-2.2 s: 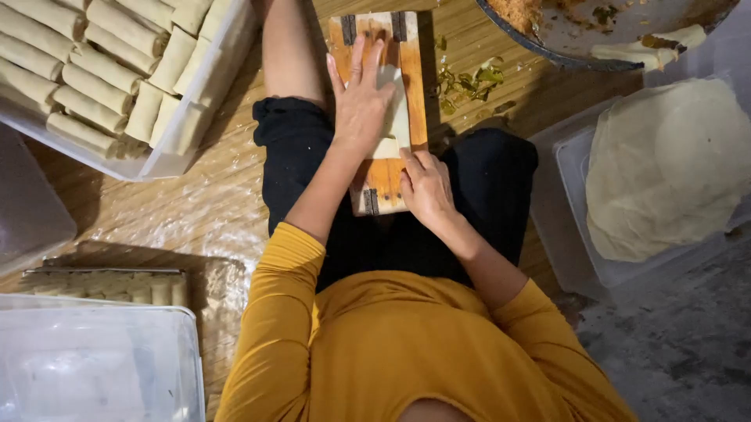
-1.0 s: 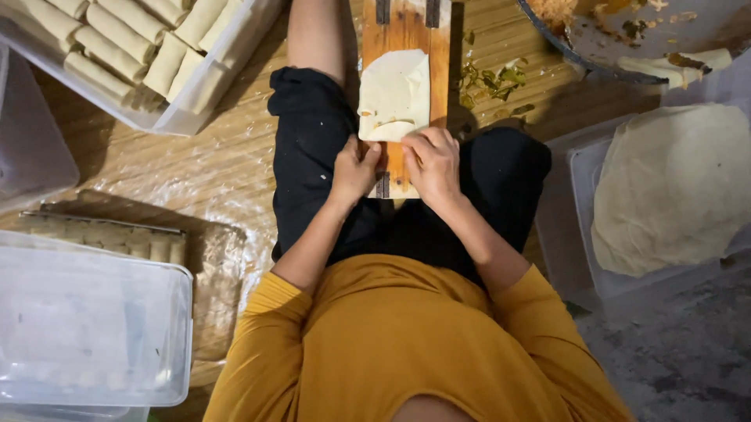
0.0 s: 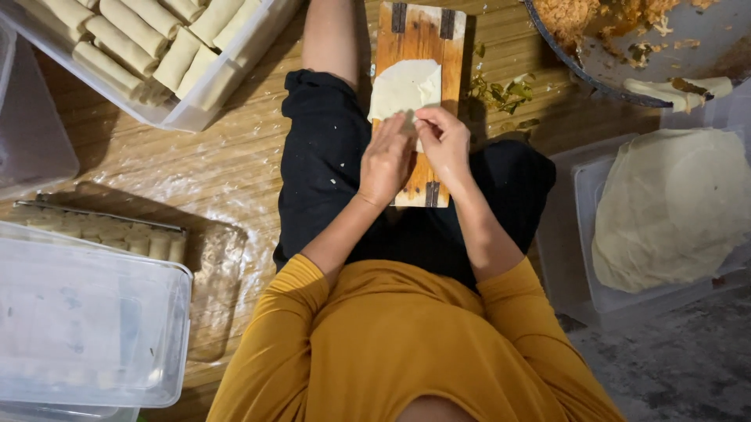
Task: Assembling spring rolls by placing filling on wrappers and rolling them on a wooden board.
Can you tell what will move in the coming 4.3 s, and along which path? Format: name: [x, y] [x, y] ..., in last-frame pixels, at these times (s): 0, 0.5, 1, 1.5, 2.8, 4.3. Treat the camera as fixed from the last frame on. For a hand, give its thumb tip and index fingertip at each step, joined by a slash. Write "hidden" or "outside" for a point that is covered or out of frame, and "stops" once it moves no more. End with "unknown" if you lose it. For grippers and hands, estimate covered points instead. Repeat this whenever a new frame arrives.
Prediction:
filled spring roll: [406, 96] [410, 99] [407, 96] [411, 94] [422, 96] [423, 106]
left hand: [414, 138]/[412, 129] [363, 134]/[366, 108] [366, 99]/[376, 95] [386, 97]/[382, 98] [397, 126]/[396, 124] [407, 100]/[408, 80]
right hand: [418, 125]/[414, 117] [428, 124]/[423, 117] [393, 127]/[403, 129] [407, 126]/[410, 131] [420, 112]/[425, 113] [433, 114]/[435, 110]

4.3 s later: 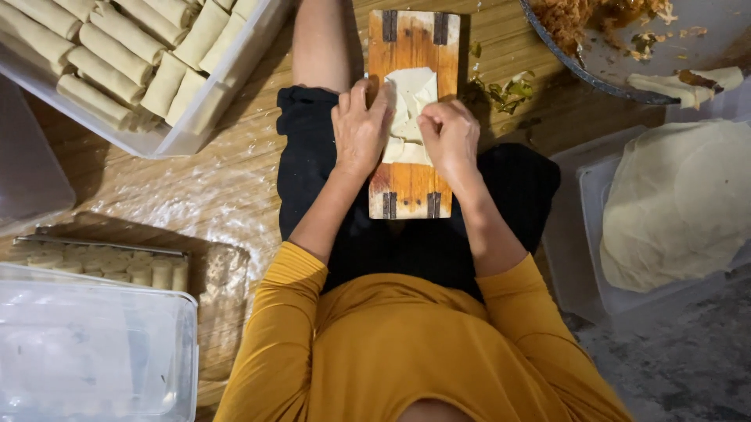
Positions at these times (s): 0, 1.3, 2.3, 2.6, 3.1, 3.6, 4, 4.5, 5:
filled spring roll: [408, 114] [417, 112] [427, 103] [426, 101] [429, 102] [432, 92] [433, 70] [434, 66] [421, 97]
left hand: [391, 109]/[390, 90] [410, 165]/[399, 153] [421, 153]/[424, 141] [417, 129]/[410, 133] [419, 133]/[414, 118] [419, 118]/[427, 85] [414, 53]/[417, 35] [421, 55]/[418, 46] [414, 123]/[414, 59]
right hand: [419, 120]/[421, 117] [445, 152]/[445, 148] [434, 155]/[434, 145] [443, 129]/[442, 127] [437, 132]/[445, 119] [441, 123]/[441, 90] [448, 57]/[448, 55] [448, 71]/[439, 48] [419, 120]/[429, 79]

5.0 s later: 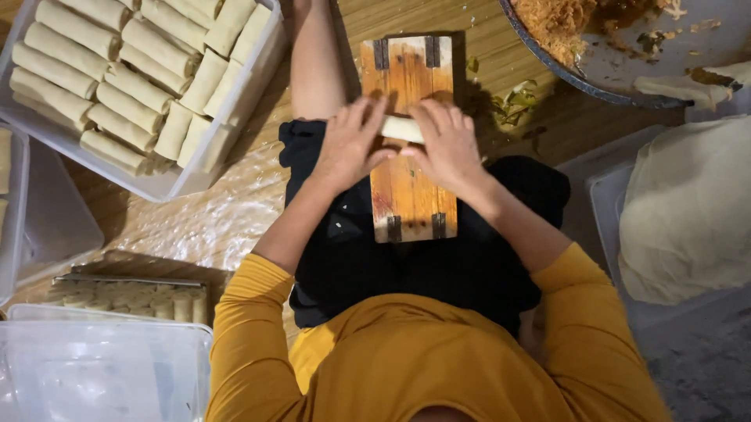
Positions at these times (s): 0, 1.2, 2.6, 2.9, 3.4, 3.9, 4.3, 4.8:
filled spring roll: [401, 129] [189, 36] hidden hidden hidden hidden hidden hidden
round pale spring roll wrapper: hidden hidden [705, 205] [698, 204] [694, 205] [698, 211] [694, 206] [684, 196]
left hand: [395, 155]/[387, 96] [179, 23]/[175, 35] [389, 167]/[389, 151] [389, 166]/[391, 147] [394, 163]/[397, 146] [398, 162]/[400, 145] [396, 160]/[399, 143] [392, 156]/[395, 140]
right hand: [403, 148]/[409, 109] [383, 183]/[380, 154] [733, 175]/[733, 177] [707, 152]/[713, 153] [693, 155]/[727, 165] [702, 164]/[731, 172] [695, 155]/[730, 166] [740, 156]/[744, 151]

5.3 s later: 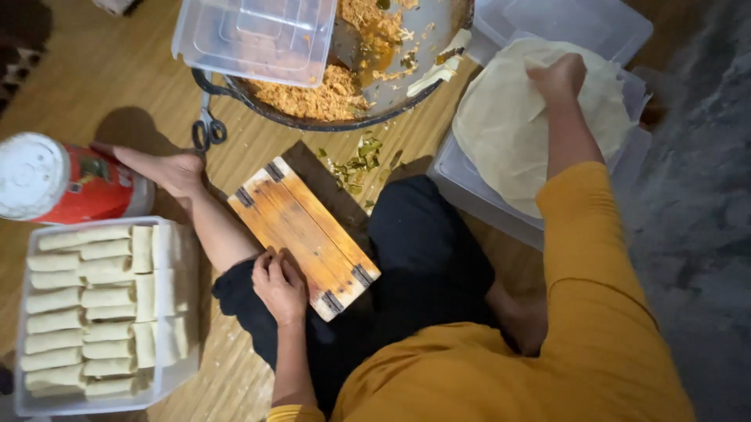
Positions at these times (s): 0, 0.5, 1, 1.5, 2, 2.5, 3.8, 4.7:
round pale spring roll wrapper: [535, 122] [576, 99] [486, 121] [348, 153] [250, 341] [275, 351] [302, 337] [301, 332]
left hand: [281, 263]/[275, 254] [277, 262]/[273, 254] [283, 289]/[278, 279] [298, 228]/[336, 218] [243, 331]/[246, 329] [234, 354]/[240, 350] [275, 321]/[283, 329] [273, 337]/[276, 336]
right hand: [545, 39]/[549, 35] [538, 92]/[545, 90] [634, 21]/[652, 20] [336, 132]/[347, 112] [296, 368]/[279, 361] [288, 260]/[276, 309] [333, 323]/[327, 314] [314, 325]/[306, 304]

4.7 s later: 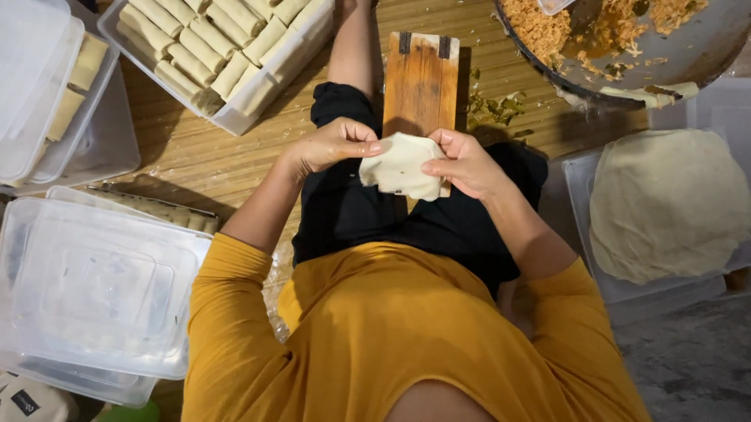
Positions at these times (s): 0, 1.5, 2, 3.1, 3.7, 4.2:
round pale spring roll wrapper: [402, 166] [431, 68] [414, 89] [411, 95] stops
portion of orange shredded filling: hidden hidden hidden hidden [555, 13] [422, 80]
left hand: [377, 150]/[375, 152] [393, 51]/[401, 42] [393, 120]/[396, 95] [405, 101]/[392, 70] [403, 107]/[391, 77] [396, 102]/[388, 94]
right hand: [421, 169]/[425, 151] [468, 67]/[465, 52] [446, 105]/[438, 93] [532, 20]/[542, 11] outside/[559, 1] [428, 89]/[421, 75]

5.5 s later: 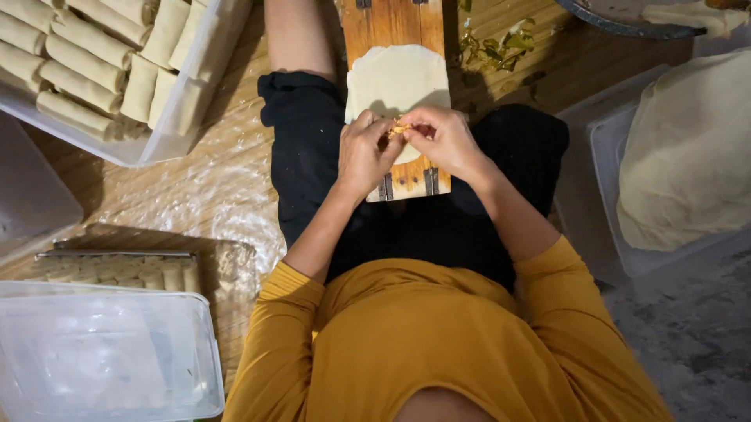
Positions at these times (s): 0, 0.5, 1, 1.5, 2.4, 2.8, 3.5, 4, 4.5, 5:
left hand: [401, 138]/[397, 129] [394, 136]/[396, 130] [391, 129]/[389, 133] [391, 135]/[391, 129] [383, 120]/[375, 115] [377, 130]/[376, 122] [390, 147]/[384, 108] [392, 143]/[389, 128] [391, 136]/[383, 112] [396, 149]/[402, 149]
right hand: [408, 136]/[404, 122] [407, 141]/[402, 123] [410, 129]/[407, 126] [421, 132]/[414, 125] outside [415, 117]/[408, 119] [413, 131]/[407, 116] [407, 141]/[407, 118] [417, 134]/[412, 111] [433, 140]/[427, 130]

